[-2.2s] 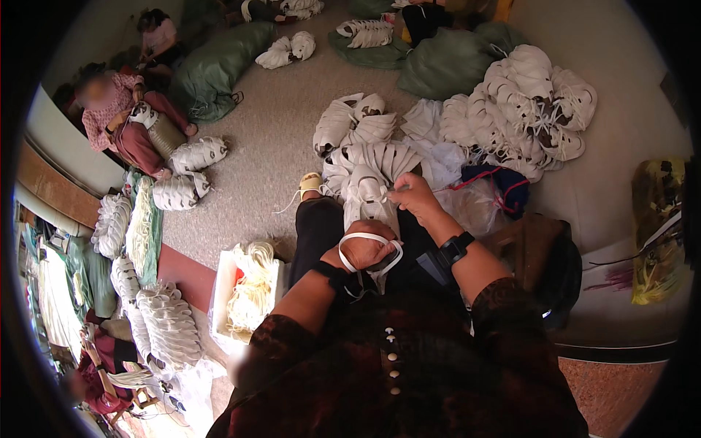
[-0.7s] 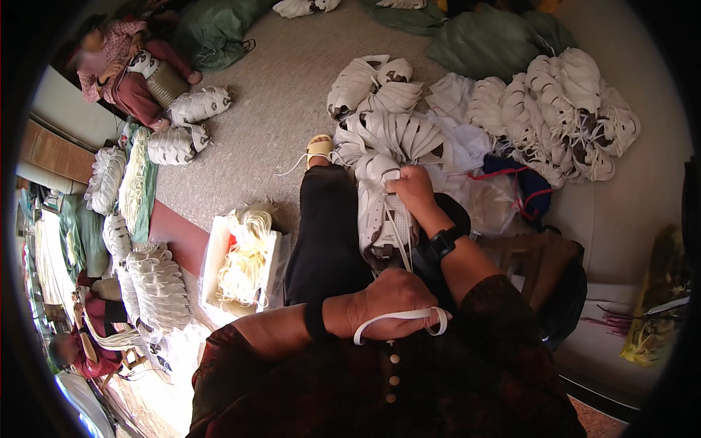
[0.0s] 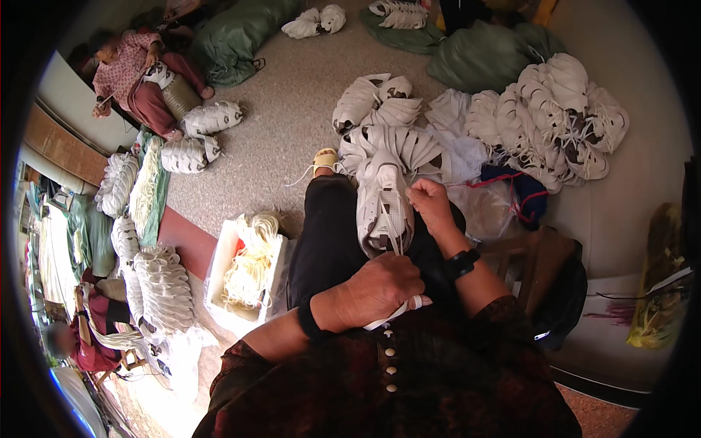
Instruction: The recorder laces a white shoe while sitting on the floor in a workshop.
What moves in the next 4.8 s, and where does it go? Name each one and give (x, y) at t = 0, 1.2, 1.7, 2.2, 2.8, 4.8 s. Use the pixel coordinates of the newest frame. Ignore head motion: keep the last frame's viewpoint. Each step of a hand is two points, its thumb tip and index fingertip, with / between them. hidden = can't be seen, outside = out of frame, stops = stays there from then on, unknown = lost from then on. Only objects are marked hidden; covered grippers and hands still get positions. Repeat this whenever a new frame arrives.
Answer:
flat white shoelace: (394, 237) (395, 217) (320, 208) (386, 196) (390, 193) (394, 198)
left hand: (424, 304)/(410, 295) (414, 265)/(414, 254) (234, 192)/(251, 211) (247, 250)/(246, 247) (379, 211)/(379, 191) (385, 219)/(382, 221)
right hand: (408, 189)/(412, 196) (387, 222)/(390, 203) (411, 206)/(418, 217) (498, 209)/(501, 213) (404, 208)/(404, 194) (406, 209)/(410, 211)

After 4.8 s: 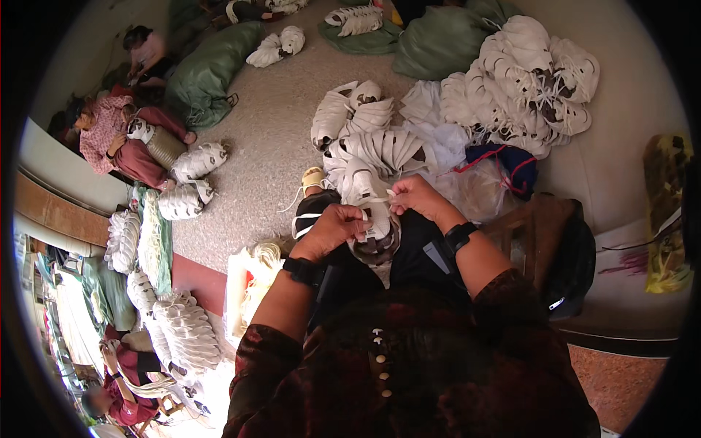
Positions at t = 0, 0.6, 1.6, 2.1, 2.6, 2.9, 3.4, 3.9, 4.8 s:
flat white shoelace: (375, 200) (351, 203) (346, 211) (342, 204) (349, 198) (336, 210) (353, 198) (324, 198) (378, 189)
left hand: (369, 223)/(367, 226) (373, 223)/(369, 224) (380, 223)/(375, 220) (374, 210)/(370, 209) (347, 221)/(342, 223) (330, 218)/(329, 222) (353, 199)/(352, 201) (358, 202)/(351, 203) (353, 212)/(349, 209)
right hand: (390, 209)/(394, 210) (381, 196)/(388, 194) (384, 209)/(387, 203) (385, 202)/(382, 200) (388, 202)/(388, 200) (362, 209)/(367, 210) (368, 213)/(366, 204) (370, 207)/(364, 200) (410, 173)/(412, 178)

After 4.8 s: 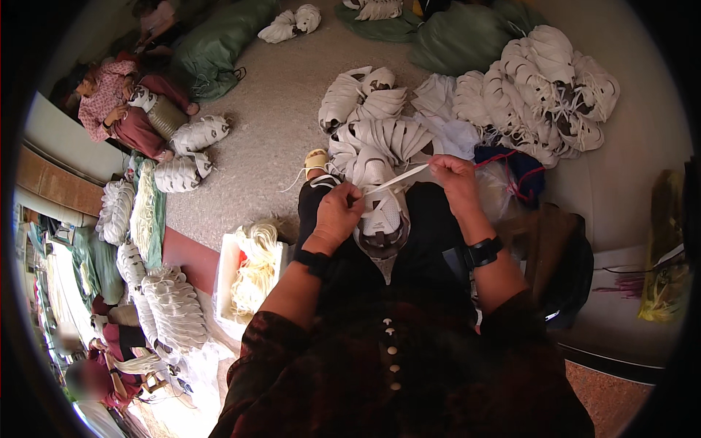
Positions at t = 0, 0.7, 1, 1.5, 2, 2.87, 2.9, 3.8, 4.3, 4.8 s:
flat white shoelace: (390, 183) (385, 196) (372, 196) (378, 191) (380, 191) (380, 195) (380, 195) (378, 195) (376, 193) (371, 199)
left hand: (362, 203)/(358, 200) (208, 252)/(205, 252) (315, 202)/(314, 195) (365, 188)/(366, 193) (362, 193)/(359, 198) (358, 195)/(349, 196) (358, 195)/(349, 195) (312, 197)/(312, 195) (363, 204)/(361, 195) (368, 211)/(365, 207)
right hand: (426, 170)/(427, 175) (550, 188)/(551, 190) (413, 195)/(417, 187) (391, 184)/(395, 185) (400, 185)/(404, 187) (394, 197)/(403, 199) (394, 197)/(402, 198) (446, 190)/(451, 192) (400, 203)/(390, 188) (384, 197)/(380, 196)

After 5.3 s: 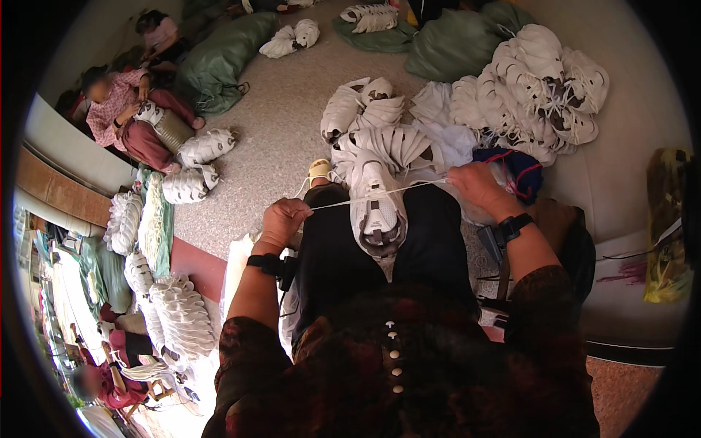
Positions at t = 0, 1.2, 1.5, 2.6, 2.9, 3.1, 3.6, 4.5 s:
flat white shoelace: (375, 196) (375, 193) (376, 192) (364, 192) (358, 191) (360, 196) (347, 191) (345, 186)
left hand: (309, 214)/(307, 212) (356, 205)/(355, 205) (357, 206)/(355, 206) (385, 205)/(382, 202) (379, 208)/(375, 208) (359, 225)/(354, 223) (357, 198)/(356, 196) (360, 206)/(359, 205)
right hand: (451, 180)/(457, 180) (396, 191)/(402, 195) (394, 191)/(400, 195) (392, 204)/(392, 199) (396, 205)/(396, 201) (392, 201)/(392, 200) (378, 210)/(372, 204) (372, 204)/(372, 204)

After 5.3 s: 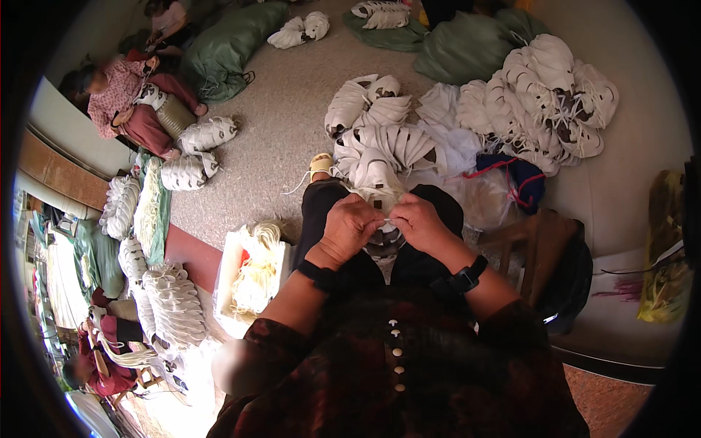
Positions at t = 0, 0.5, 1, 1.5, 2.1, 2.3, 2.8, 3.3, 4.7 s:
flat white shoelace: (386, 220) (382, 203) (379, 194) (380, 193) (380, 193) (384, 194) (387, 191) (378, 194) (368, 193)
left hand: (379, 223)/(380, 217) (366, 216)/(363, 216) (365, 215)/(364, 215) (372, 209)/(371, 206) (376, 208)/(377, 204) (373, 204)/(373, 204) (381, 205)/(380, 198) (375, 214)/(374, 210) (375, 219)/(374, 214)
right hand: (395, 220)/(396, 216) (394, 202)/(392, 199) (398, 199)/(395, 199) (400, 197)/(396, 196) (388, 202)/(386, 203) (388, 200)/(389, 202) (395, 187)/(395, 192) (400, 192)/(398, 189) (392, 198)/(393, 198)

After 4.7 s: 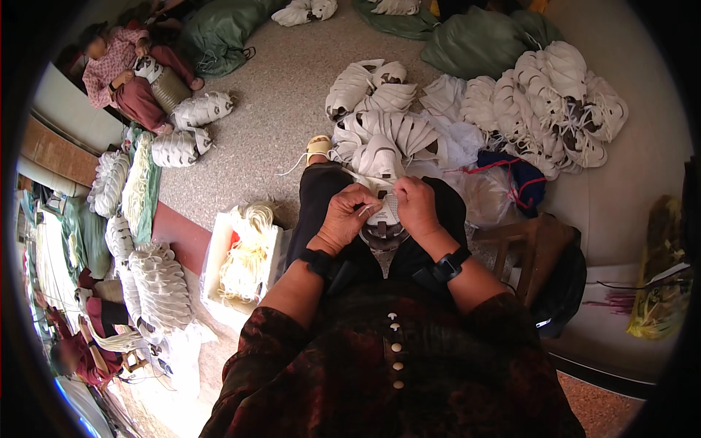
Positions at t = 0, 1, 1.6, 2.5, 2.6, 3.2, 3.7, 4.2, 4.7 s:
flat white shoelace: (372, 182) (373, 182) (376, 180) (376, 181) (376, 182) (384, 183) (383, 196) (382, 186) (382, 188)
left hand: (379, 209)/(379, 205) (378, 212)/(377, 208) (371, 198)/(374, 193) (372, 199)/(372, 197) (371, 195)/(371, 195) (371, 194)/(373, 188) (194, 238)/(192, 237) (358, 183)/(355, 176) (366, 188)/(368, 192)
right hand: (397, 189)/(399, 189) (392, 197)/(396, 195) (390, 200)/(386, 197) (388, 196)/(389, 195) (389, 198)/(388, 194) (391, 194)/(392, 192) (548, 192)/(546, 195) (401, 190)/(404, 189) (394, 181)/(402, 185)

